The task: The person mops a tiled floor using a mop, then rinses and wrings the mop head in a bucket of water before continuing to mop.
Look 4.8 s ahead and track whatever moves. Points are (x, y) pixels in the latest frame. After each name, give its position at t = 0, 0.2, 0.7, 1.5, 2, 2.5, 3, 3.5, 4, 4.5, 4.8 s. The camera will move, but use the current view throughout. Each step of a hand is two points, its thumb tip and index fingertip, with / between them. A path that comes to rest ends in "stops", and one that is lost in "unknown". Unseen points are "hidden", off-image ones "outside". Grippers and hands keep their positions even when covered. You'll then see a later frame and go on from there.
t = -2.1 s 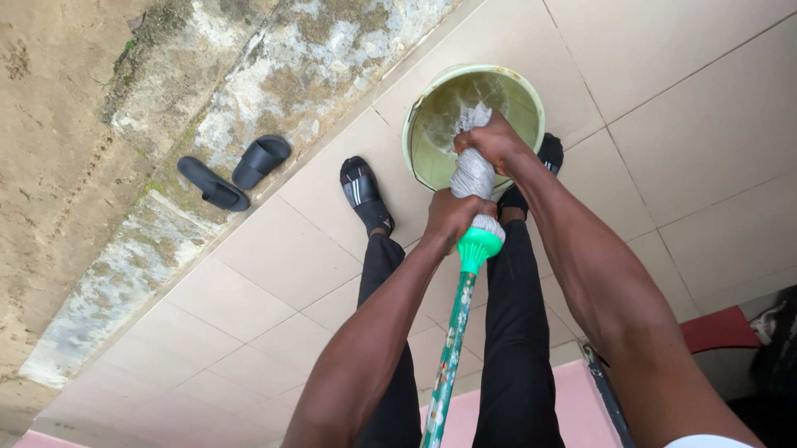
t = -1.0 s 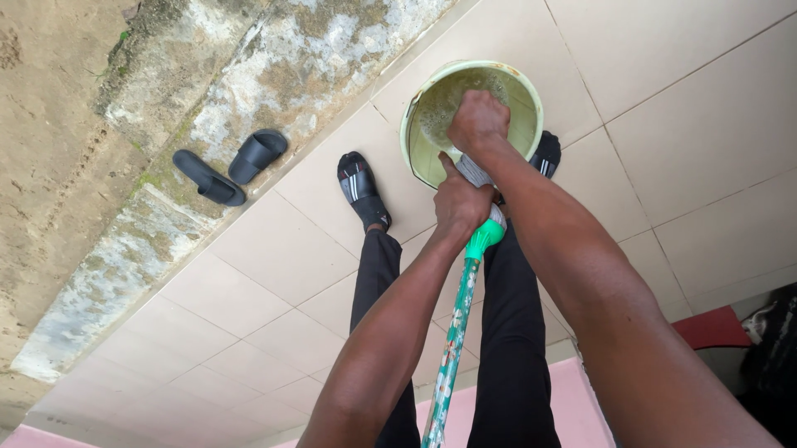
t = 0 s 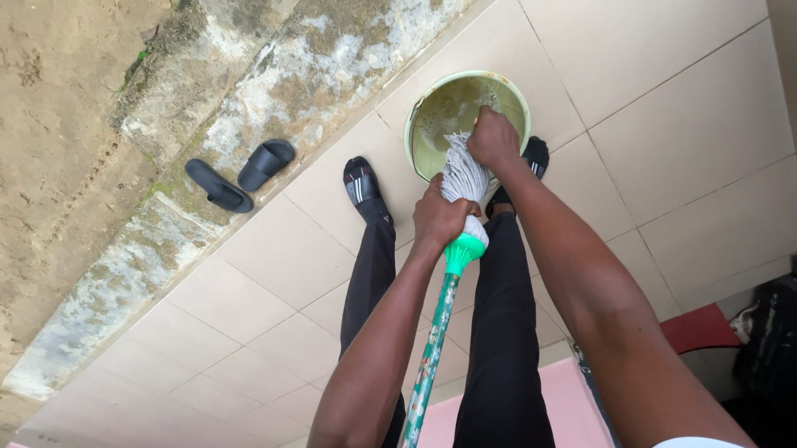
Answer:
string mop with floral handle: (455, 265) (451, 269) (458, 268) (502, 246) (483, 423) outside outside outside outside outside outside
left hand: (473, 210)/(438, 176) (470, 212)/(432, 176) (474, 204)/(431, 173) (515, 172)/(476, 166) (535, 359)/(511, 337) outside outside outside outside outside outside
right hand: (479, 128)/(478, 120) (490, 137)/(489, 134) (511, 181)/(499, 144) (501, 321)/(491, 315) (487, 297)/(471, 313) (410, 389)/(412, 400) outside outside outside outside outside

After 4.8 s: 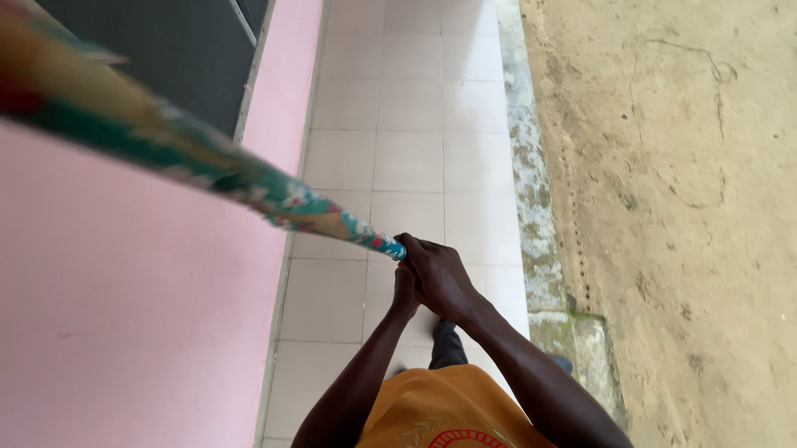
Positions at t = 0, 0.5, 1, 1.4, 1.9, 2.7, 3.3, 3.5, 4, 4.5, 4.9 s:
string mop with floral handle: (318, 214) (364, 107) (434, 27) outside outside outside outside outside outside outside outside
left hand: (430, 263)/(427, 261) (449, 180)/(441, 179) (452, 119)/(450, 121) (436, 58)/(434, 62) (435, 25)/(434, 26) (471, 8)/(458, 11) (459, 9)/(450, 18) (448, 6)/(441, 12) (450, 30)/(445, 30) (465, 9)/(455, 16) (485, 32)/(474, 35)
right hand: (403, 268)/(398, 251) (442, 155)/(437, 130) (440, 65)/(439, 59) (426, 9)/(421, 4) outside outside outside outside outside outside outside

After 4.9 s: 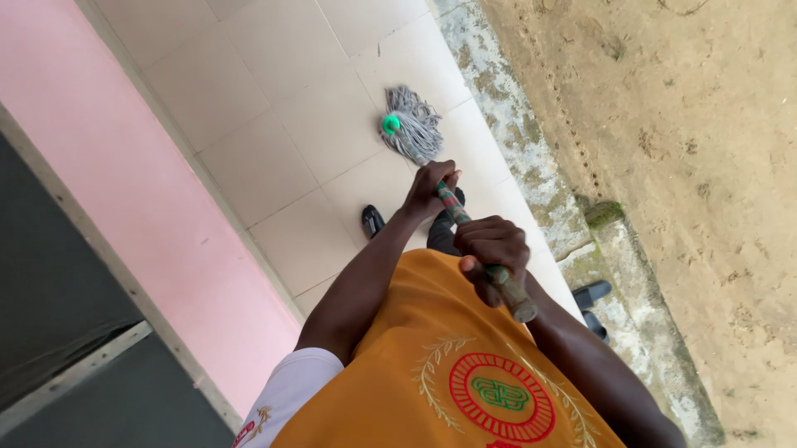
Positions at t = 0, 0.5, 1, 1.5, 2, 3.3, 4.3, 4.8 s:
string mop with floral handle: (446, 194) (505, 162) (566, 159) (444, 28) outside (336, 114) (304, 303) (267, 346)
left hand: (458, 173)/(442, 181) (506, 159)/(491, 166) (565, 158)/(543, 166) (468, 56)/(451, 64) (431, 31)/(416, 42) (365, 94)/(359, 115) (321, 242)/(327, 260) (291, 279)/(299, 295)
right hand: (464, 251)/(480, 264) (550, 202)/(573, 225) (674, 171)/(656, 213) (457, 19)/(472, 65) outside (344, 139)/(391, 123) (316, 410)/(333, 387) (241, 433)/(274, 411)

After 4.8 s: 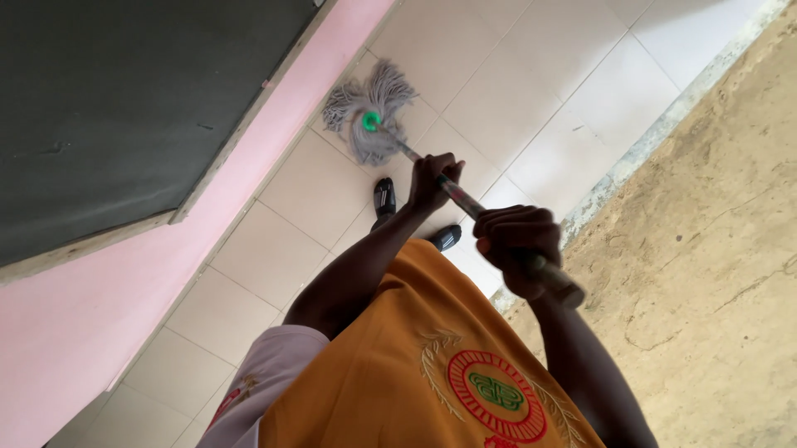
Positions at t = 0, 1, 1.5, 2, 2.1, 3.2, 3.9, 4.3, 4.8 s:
string mop with floral handle: (445, 183) (491, 146) (506, 173) (542, 128) (555, 113) (667, 59) outside (522, 18) (472, 19)
left hand: (465, 162)/(447, 176) (510, 143)/(488, 144) (516, 169)/(488, 172) (532, 144)/(507, 146) (540, 130)/(517, 133) (621, 99)/(595, 104) (554, 32)/(538, 31) (509, 39)/(490, 53) (470, 44)/(454, 61)
right hand: (481, 238)/(502, 257) (476, 213)/(495, 231) (534, 236)/(549, 253) (675, 170)/(659, 212) (702, 133)/(684, 174) outside (740, 8)/(743, 37) outside/(718, 14) (607, 22)/(660, 10)

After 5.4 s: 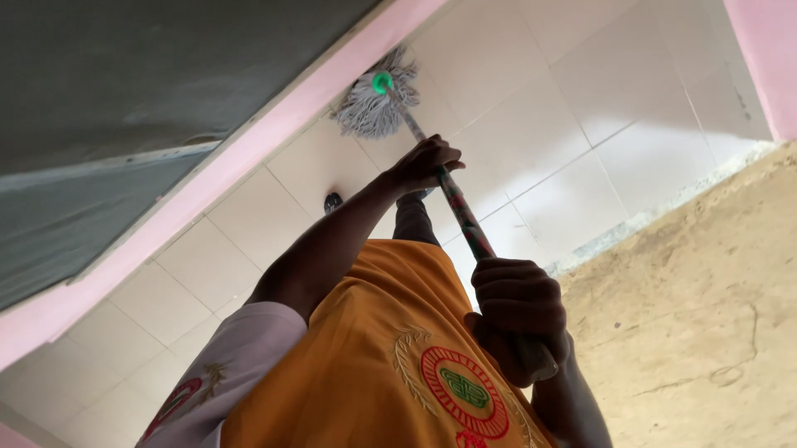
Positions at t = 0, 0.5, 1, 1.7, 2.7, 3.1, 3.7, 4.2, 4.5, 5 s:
string mop with floral handle: (443, 177) (508, 176) (442, 204) (411, 302) (372, 409) (402, 363) (363, 387) (403, 338) (422, 355) (430, 359)
left hand: (462, 168)/(445, 168) (513, 170)/(494, 164) (450, 185)/(432, 183) (419, 295)/(418, 282) (388, 361)/(377, 352) (425, 317)/(420, 311) (383, 346)/(373, 337) (415, 303)/(415, 303) (417, 318)/(420, 314) (432, 323)/(423, 310)
right hand: (477, 313)/(512, 330) (495, 319)/(522, 320) (472, 332)/(506, 344) (295, 403)/(315, 411) outside outside outside (326, 438)/outside outside outside

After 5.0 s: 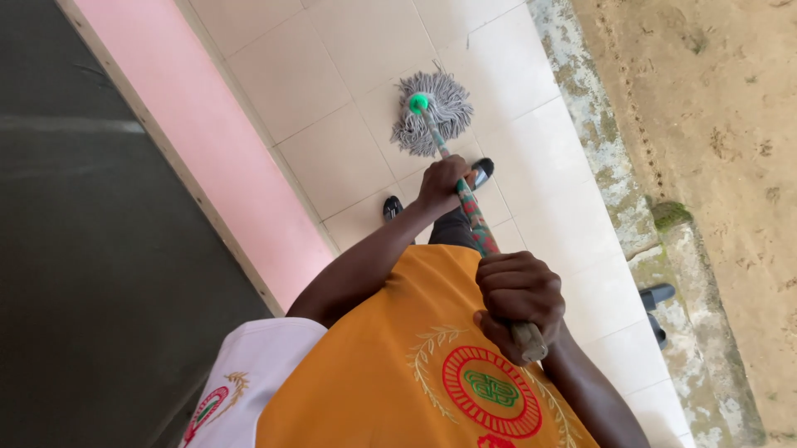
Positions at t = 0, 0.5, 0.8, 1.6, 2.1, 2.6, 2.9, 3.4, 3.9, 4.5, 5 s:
string mop with floral handle: (462, 188) (514, 79) (568, 106) (578, 37) outside outside outside outside outside outside outside
left hand: (476, 173)/(460, 180) (506, 90)/(500, 86) (542, 126)/(532, 122) (549, 62)/(536, 61) (597, 65)/(586, 62) outside outside outside outside outside outside
right hand: (480, 306)/(510, 314) (568, 176)/(598, 159) (682, 166)/(731, 155) (673, 96)/(719, 82) outside outside outside outside outside outside outside

